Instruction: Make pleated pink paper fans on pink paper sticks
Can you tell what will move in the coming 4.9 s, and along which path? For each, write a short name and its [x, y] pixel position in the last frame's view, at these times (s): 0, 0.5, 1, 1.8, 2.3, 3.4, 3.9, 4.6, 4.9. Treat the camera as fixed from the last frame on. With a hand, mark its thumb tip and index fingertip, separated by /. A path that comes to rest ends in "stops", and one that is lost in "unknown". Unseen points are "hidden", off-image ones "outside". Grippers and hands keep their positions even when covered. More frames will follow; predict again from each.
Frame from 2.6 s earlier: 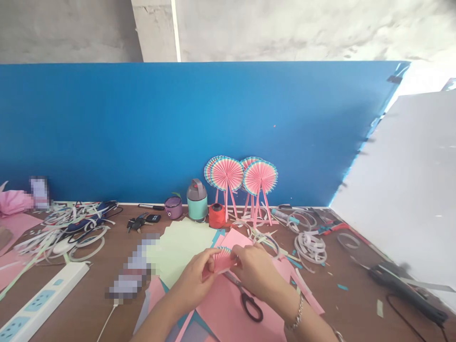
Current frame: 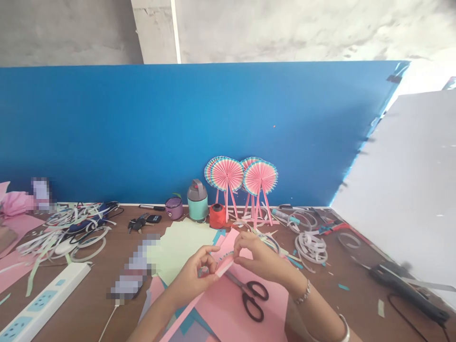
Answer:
pleated pink paper fan with blue edge and stick: [224, 263] [220, 250] [221, 250] [223, 246] [219, 244] [220, 249] stops
left hand: [218, 276]/[220, 252] [217, 265]/[216, 245] [220, 266]/[218, 247] [220, 267]/[218, 247] [215, 262]/[212, 243] [218, 265]/[216, 244] [217, 267]/[216, 246] stops
right hand: [238, 257]/[236, 260] [235, 247]/[230, 244] [224, 258]/[230, 227] [232, 248]/[230, 239] [224, 258]/[220, 265] [226, 262]/[223, 272] [229, 265]/[225, 274] [230, 268]/[227, 277] [230, 270]/[227, 277]

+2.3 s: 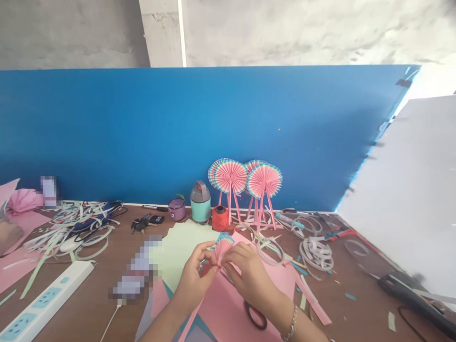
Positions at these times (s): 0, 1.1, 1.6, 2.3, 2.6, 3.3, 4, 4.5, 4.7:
pleated pink paper fan with blue edge and stick: [224, 248] [225, 253] [225, 253] [225, 254] [226, 254] [229, 254] [203, 243] [198, 249] [196, 258]
left hand: [217, 265]/[215, 246] [220, 269]/[218, 247] [219, 271]/[219, 249] [220, 273]/[220, 250] [220, 273]/[220, 250] [218, 267]/[214, 244] [191, 254]/[197, 247] [205, 260]/[210, 255] [227, 321]/[235, 305]
right hand: [227, 262]/[222, 269] [229, 266]/[226, 276] [232, 269]/[227, 279] [233, 272]/[229, 281] [233, 274]/[230, 281] [261, 239]/[258, 242] [259, 255]/[260, 260] [271, 238]/[267, 237] [261, 257]/[260, 249]

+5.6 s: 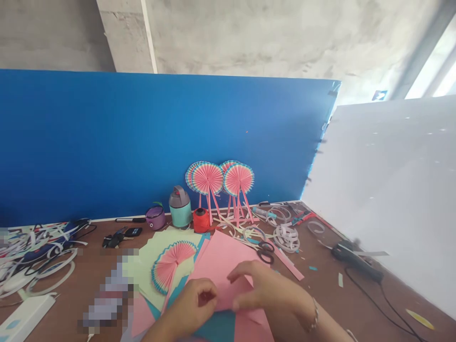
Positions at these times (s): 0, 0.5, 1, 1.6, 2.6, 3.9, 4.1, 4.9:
pink paper sheet: [227, 271] [219, 262] [221, 252] [224, 251] [228, 251] [221, 248] stops
left hand: [211, 306]/[220, 309] [173, 272]/[184, 265] [190, 290]/[208, 274] [214, 300]/[215, 286] [204, 287]/[211, 292] [199, 286]/[201, 295] [198, 287]/[201, 295] [196, 299]/[226, 284]
right hand: [236, 287]/[233, 279] [268, 249]/[253, 247] [256, 273]/[244, 274] [253, 271]/[241, 257] [273, 248]/[276, 234] [253, 276]/[256, 284] [253, 276]/[255, 283] [253, 275]/[258, 277]

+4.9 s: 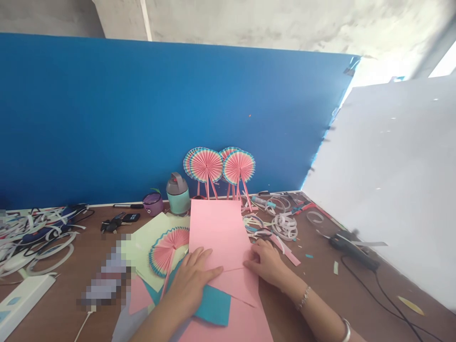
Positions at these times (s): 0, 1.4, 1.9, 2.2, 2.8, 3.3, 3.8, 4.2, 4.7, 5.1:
pink paper sheet: [219, 235] [230, 259] [231, 254] [220, 240] [219, 238] stops
left hand: [193, 282]/[222, 269] [214, 269]/[223, 247] [215, 274]/[224, 272] [210, 274]/[219, 278] [209, 272]/[213, 279] [204, 269]/[211, 277] [201, 265]/[210, 269] [197, 266]/[208, 270] [202, 270]/[213, 275] [201, 275]/[206, 279]
right hand: [250, 261]/[254, 263] [240, 267]/[228, 259] [237, 267]/[227, 256] [239, 269]/[228, 253] [238, 268]/[236, 273] [240, 261]/[238, 268] [241, 262]/[239, 265] [245, 263]/[241, 266] [240, 268]/[238, 275] [239, 266]/[242, 276]

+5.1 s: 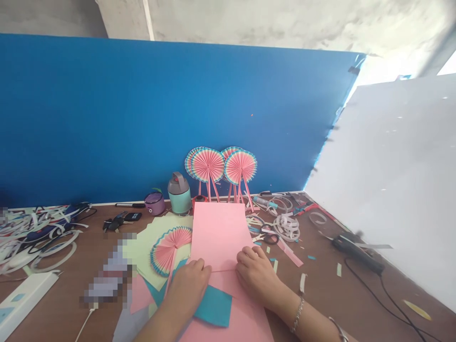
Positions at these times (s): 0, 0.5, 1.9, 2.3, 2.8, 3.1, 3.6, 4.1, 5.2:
left hand: [201, 275]/[207, 279] [199, 275]/[205, 278] [199, 270]/[209, 276] [204, 272]/[212, 277] [209, 272]/[211, 280] [208, 274]/[211, 280] [207, 274]/[211, 282] [203, 274]/[208, 280] [194, 268]/[206, 272]
right hand: [239, 266]/[243, 276] [243, 266]/[243, 272] [258, 262]/[252, 268] [238, 266]/[234, 271] [241, 266]/[239, 270] [246, 270]/[239, 271] [251, 276]/[242, 273] [248, 262]/[246, 269] [256, 259]/[250, 266]

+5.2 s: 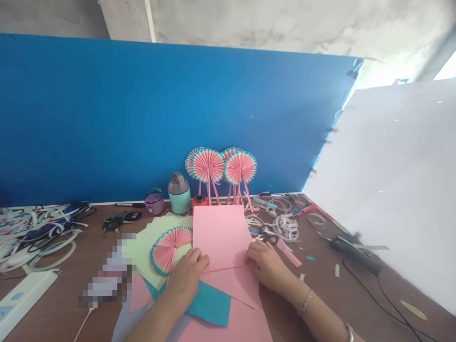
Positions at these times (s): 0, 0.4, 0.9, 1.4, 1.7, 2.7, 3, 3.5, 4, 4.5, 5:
left hand: [193, 267]/[205, 272] [203, 275]/[207, 280] [202, 276]/[207, 280] [208, 271]/[210, 276] [209, 272]/[213, 276] [202, 273]/[208, 279] [198, 271]/[205, 277] [195, 272]/[203, 281] [194, 272]/[203, 279] [193, 272]/[202, 280] [187, 269]/[194, 277]
right hand: [255, 259]/[249, 266] [251, 267]/[251, 272] [249, 266]/[247, 269] [239, 264]/[240, 270] [236, 267]/[237, 273] [244, 266]/[243, 272] [249, 263]/[245, 267] [255, 263]/[249, 267] [255, 258]/[249, 263] [256, 256]/[252, 262] [270, 253]/[258, 251]

